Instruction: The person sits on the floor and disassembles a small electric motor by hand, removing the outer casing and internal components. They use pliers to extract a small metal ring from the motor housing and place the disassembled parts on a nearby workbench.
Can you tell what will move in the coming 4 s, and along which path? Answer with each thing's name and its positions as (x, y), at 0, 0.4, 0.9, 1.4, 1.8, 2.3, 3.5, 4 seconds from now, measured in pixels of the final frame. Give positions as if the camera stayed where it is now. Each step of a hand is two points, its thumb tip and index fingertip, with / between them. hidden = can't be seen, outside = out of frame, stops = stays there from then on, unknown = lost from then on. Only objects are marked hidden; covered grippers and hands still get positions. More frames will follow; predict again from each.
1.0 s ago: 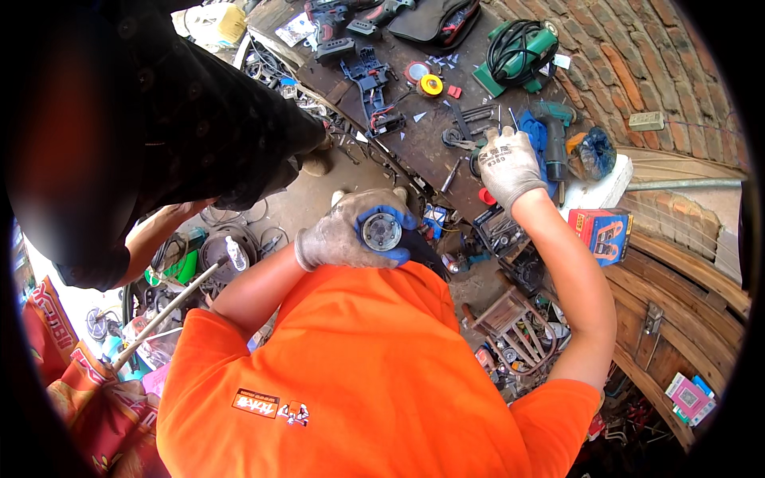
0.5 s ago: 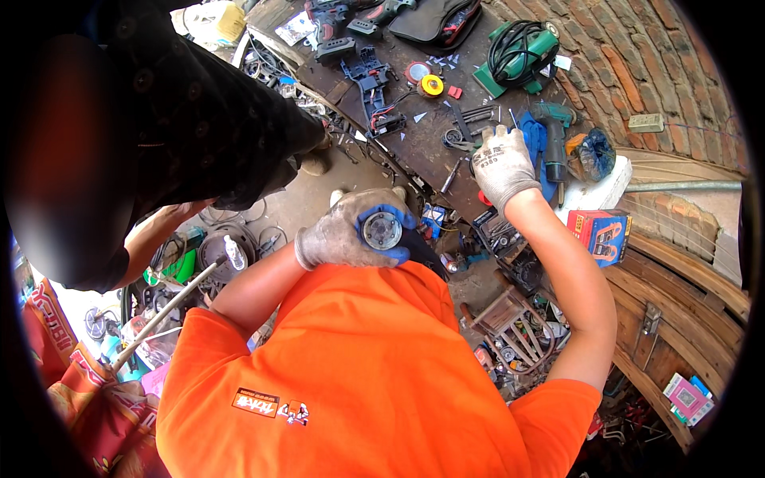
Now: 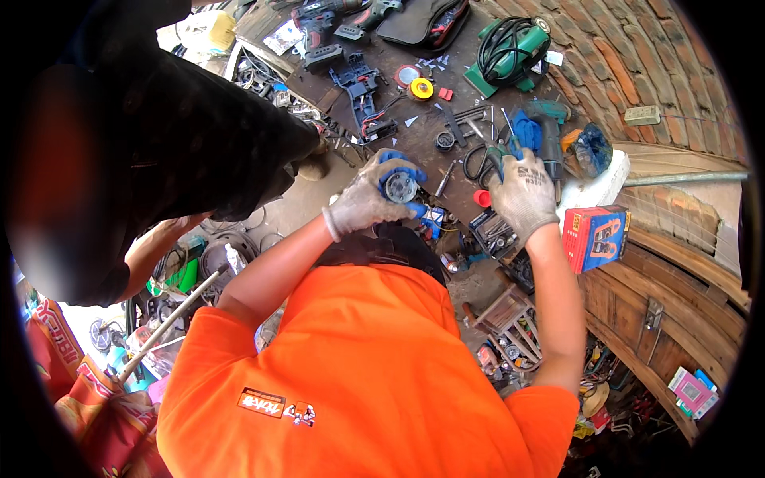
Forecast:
small cylindrical metal motor: (400, 186) (408, 160) (421, 168) (426, 171) (425, 168) (422, 163) (421, 152) hidden
left hand: (414, 213)/(415, 176) (422, 179)/(413, 145) (422, 188)/(427, 154) (420, 190)/(436, 156) (417, 184)/(434, 150) (407, 179)/(423, 142) (404, 165)/(416, 130) (463, 284)/(478, 269)
right hand: (495, 177)/(507, 168) (445, 169)/(464, 167) (456, 187)/(479, 180) (423, 273)/(434, 268) (416, 284)/(428, 278) (419, 290)/(430, 284) (427, 300)/(436, 293) (476, 329)/(482, 306)

